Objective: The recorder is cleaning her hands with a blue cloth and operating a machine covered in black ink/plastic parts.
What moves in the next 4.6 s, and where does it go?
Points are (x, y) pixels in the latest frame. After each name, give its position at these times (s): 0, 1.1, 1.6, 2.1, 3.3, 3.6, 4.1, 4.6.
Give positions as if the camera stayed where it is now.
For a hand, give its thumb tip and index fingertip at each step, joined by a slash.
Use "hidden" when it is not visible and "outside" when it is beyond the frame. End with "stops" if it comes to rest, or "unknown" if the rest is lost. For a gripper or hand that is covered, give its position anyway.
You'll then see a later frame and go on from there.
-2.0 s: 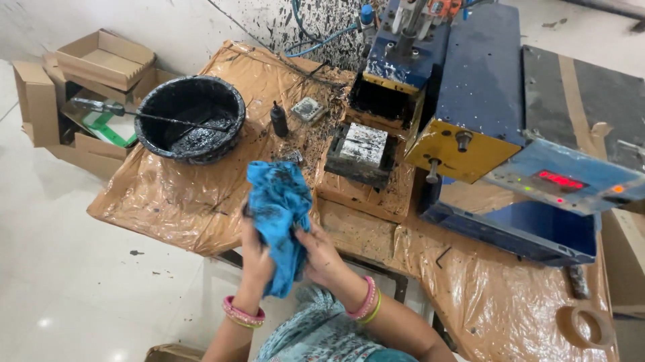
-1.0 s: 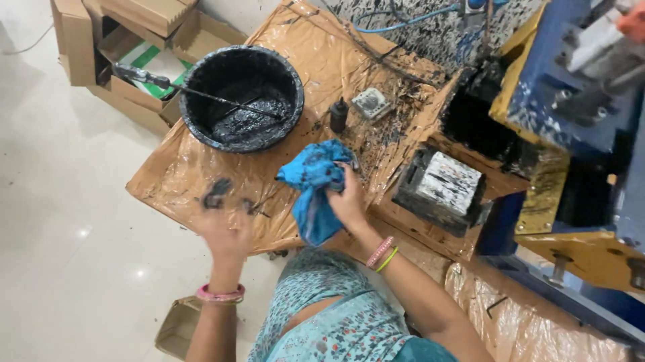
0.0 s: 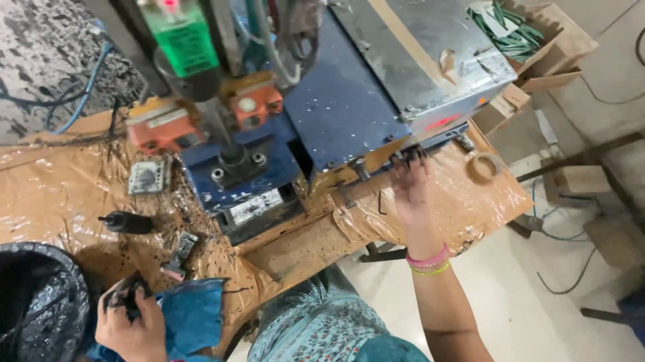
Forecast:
left hand: (133, 289)/(130, 288) (195, 119)/(201, 127) (215, 105)/(215, 112) (224, 108)/(225, 111) (206, 116)/(192, 101) (186, 125)/(174, 105) (170, 143)/(154, 127) (215, 118)/(196, 110)
right hand: (417, 164)/(418, 152) (305, 194)/(307, 188) (243, 117)/(246, 113) (254, 143)/(255, 120) (247, 152)/(240, 130) (259, 120)/(256, 101) (245, 120)/(257, 93) (260, 170)/(264, 163)

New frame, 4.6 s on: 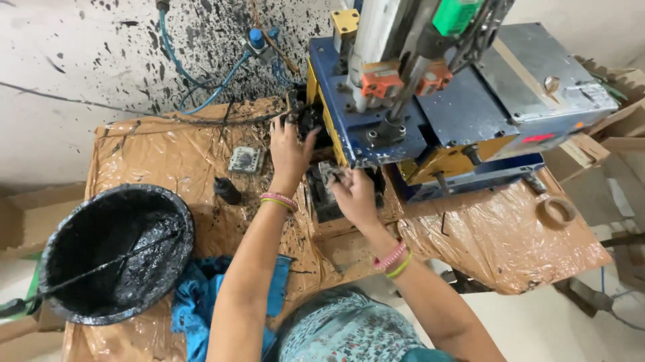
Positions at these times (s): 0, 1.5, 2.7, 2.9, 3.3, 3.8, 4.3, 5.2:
left hand: (304, 127)/(290, 118) (254, 292)/(214, 286) (251, 289)/(239, 286) (252, 288)/(240, 288) (252, 289)/(240, 287) (252, 288)/(239, 287) (252, 289)/(240, 289) (253, 289)/(242, 292)
right hand: (333, 178)/(336, 173) (471, 200)/(460, 192) (460, 220)/(450, 225) (457, 220)/(447, 223) (457, 225)/(448, 229) (459, 228)/(452, 234) (453, 223)/(449, 227) (453, 224)/(450, 229)

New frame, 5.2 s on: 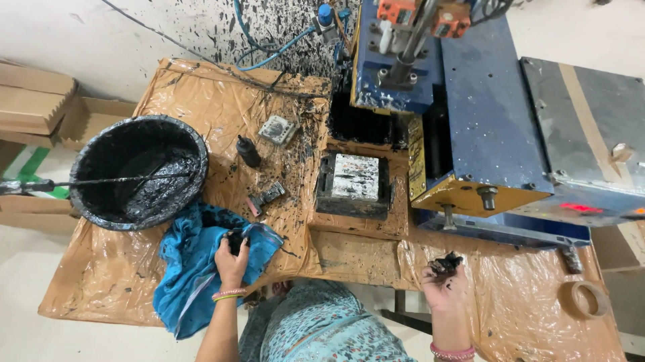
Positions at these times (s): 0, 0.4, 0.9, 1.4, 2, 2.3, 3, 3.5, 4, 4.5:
left hand: (246, 239)/(235, 238) (246, 239)/(236, 238) (245, 238)/(235, 234) (246, 238)/(236, 235) (250, 248)/(241, 244) (252, 262)/(248, 255) (255, 278)/(251, 267) (257, 275)/(252, 262) (264, 264)/(247, 238) (230, 254)/(240, 233)
right hand: (458, 257)/(453, 260) (459, 258)/(453, 261) (457, 259)/(452, 263) (456, 259)/(451, 261) (408, 263)/(402, 268) (367, 265)/(362, 266) (319, 282)/(324, 278) (318, 278)/(322, 273) (336, 274)/(334, 268) (356, 274)/(354, 254)

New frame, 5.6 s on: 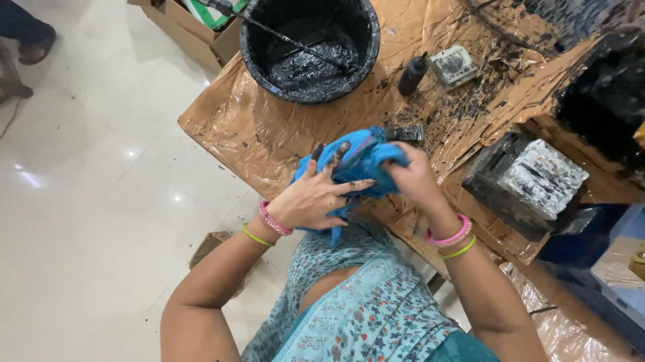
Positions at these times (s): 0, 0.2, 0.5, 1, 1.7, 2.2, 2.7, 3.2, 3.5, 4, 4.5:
blue cloth: (353, 169) (352, 164) (331, 177) (324, 160) (346, 161) (345, 166) (375, 161) stops
left hand: (341, 227)/(345, 203) (338, 230)/(348, 208) (334, 225)/(341, 207) (304, 114)/(302, 103) (345, 106)/(339, 87) (371, 173)/(366, 153) (537, 81)/(521, 88) (609, 79)/(598, 75) (608, 76)/(598, 68) (607, 74)/(637, 52) (601, 75)/(594, 63)
right hand: (380, 168)/(374, 160) (376, 170)/(369, 149) (359, 162)/(353, 155) (422, 162)/(376, 140) outside outside (561, 150)/(560, 150) (590, 121)/(608, 100) (573, 142)/(618, 116) (560, 139)/(591, 118) (569, 132)/(600, 112)

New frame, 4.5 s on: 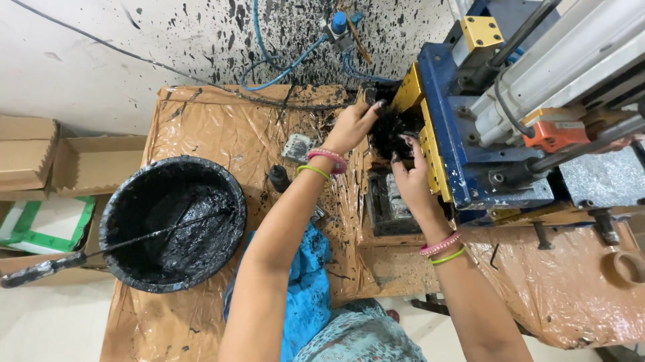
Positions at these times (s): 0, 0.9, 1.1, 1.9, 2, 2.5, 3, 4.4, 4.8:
left hand: (379, 116)/(369, 109) (333, 144)/(334, 136) (340, 152)/(340, 142) (282, 224)/(273, 216) (282, 230)/(275, 223) (284, 248)/(278, 240) (289, 231)/(283, 224) (292, 218)/(287, 211) (291, 223)/(285, 217)
right hand: (394, 160)/(398, 139) (394, 133)/(403, 117) (393, 124)/(397, 118) (567, 221)/(557, 207) (575, 223)/(558, 206) (546, 232)/(532, 227) (553, 246)/(547, 246) (550, 244)/(545, 246) (546, 240)/(545, 240)

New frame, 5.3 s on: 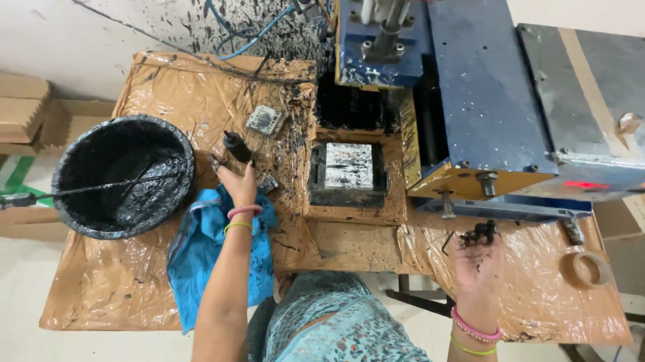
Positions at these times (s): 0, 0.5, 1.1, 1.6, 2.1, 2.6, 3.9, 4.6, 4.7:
small black squeeze bottle: (237, 147) (235, 147) (270, 109) (286, 95) (287, 95) (259, 110) (239, 151) stops
left hand: (251, 164)/(220, 162) (250, 151)/(232, 147) (279, 125)/(268, 100) (286, 112)/(283, 101) (279, 107)/(281, 102) (268, 121)/(251, 115) (242, 162)/(222, 143) (240, 176)/(232, 166) (239, 177)/(231, 165)
right hand: (494, 235)/(491, 235) (507, 247)/(502, 246) (502, 247)/(496, 247) (500, 251)/(493, 252) (498, 255)/(493, 257) (504, 260)/(499, 259) (495, 205)/(491, 192) (529, 198)/(520, 185) (530, 199)/(521, 187)

